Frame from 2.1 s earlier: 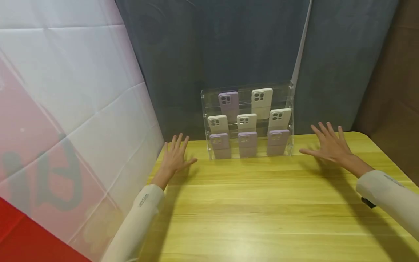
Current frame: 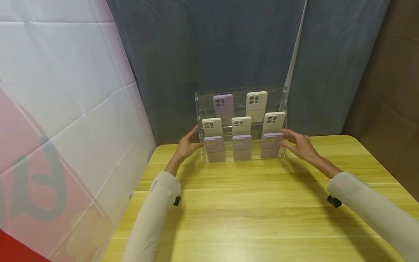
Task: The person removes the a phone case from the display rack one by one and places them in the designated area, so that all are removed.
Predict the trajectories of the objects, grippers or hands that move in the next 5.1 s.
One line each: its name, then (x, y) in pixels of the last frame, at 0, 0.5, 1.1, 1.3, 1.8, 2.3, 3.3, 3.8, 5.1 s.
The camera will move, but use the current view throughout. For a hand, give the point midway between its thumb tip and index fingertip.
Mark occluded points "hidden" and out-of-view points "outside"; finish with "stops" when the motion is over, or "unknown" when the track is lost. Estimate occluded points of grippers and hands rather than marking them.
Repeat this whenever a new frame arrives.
purple phone case: (271, 146) (271, 146) (271, 143) (271, 140) (271, 134) (262, 145) (238, 165) (222, 172) (191, 185)
right hand: (271, 137) (268, 136) (269, 135) (271, 132) (271, 126) (261, 132) (235, 149) (220, 155) (189, 167)

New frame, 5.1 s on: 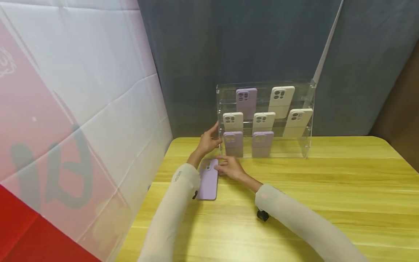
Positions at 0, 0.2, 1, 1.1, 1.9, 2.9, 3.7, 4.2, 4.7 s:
right hand: (206, 162) (205, 164) (205, 167) (205, 167) (210, 166) (228, 162) (243, 162) (252, 160) (260, 155)

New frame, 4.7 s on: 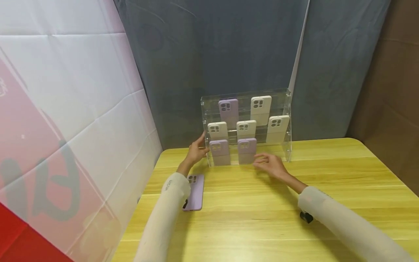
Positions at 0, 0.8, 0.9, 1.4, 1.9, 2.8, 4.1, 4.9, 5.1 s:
purple phone case: (247, 151) (247, 151) (247, 151) (247, 151) (247, 151) (248, 142) (235, 154) (224, 166) (223, 168)
right hand: (245, 161) (250, 148) (249, 146) (246, 141) (245, 142) (246, 134) (233, 142) (222, 152) (220, 153)

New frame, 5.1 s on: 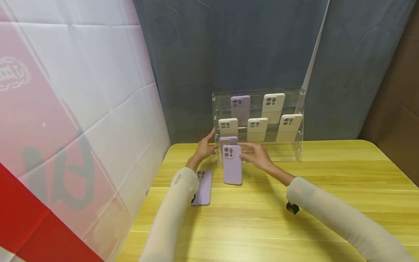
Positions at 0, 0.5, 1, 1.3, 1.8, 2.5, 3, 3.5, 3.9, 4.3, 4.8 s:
purple phone case: (232, 164) (228, 169) (222, 177) (221, 180) (220, 185) stops
right hand: (230, 150) (226, 154) (222, 160) (221, 164) (220, 169) (220, 171) (221, 171) (224, 166) (227, 159) (232, 150) (233, 145)

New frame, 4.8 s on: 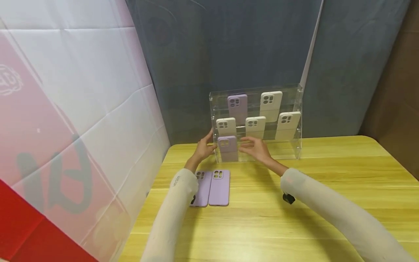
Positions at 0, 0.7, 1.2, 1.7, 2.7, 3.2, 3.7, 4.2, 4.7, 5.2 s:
purple phone case: (228, 148) (227, 148) (227, 148) (230, 142) (236, 138) (240, 147) (240, 158) (241, 164) (242, 168) (239, 177)
right hand: (231, 145) (225, 141) (226, 140) (229, 135) (236, 130) (240, 136) (239, 146) (240, 151) (241, 154) (239, 162)

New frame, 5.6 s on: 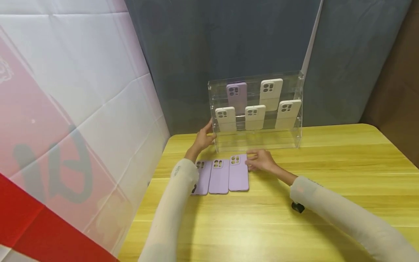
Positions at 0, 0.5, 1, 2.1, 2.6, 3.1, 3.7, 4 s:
right hand: (238, 157) (237, 160) (238, 160) (256, 145) (268, 137) (280, 130) (288, 111) (287, 108)

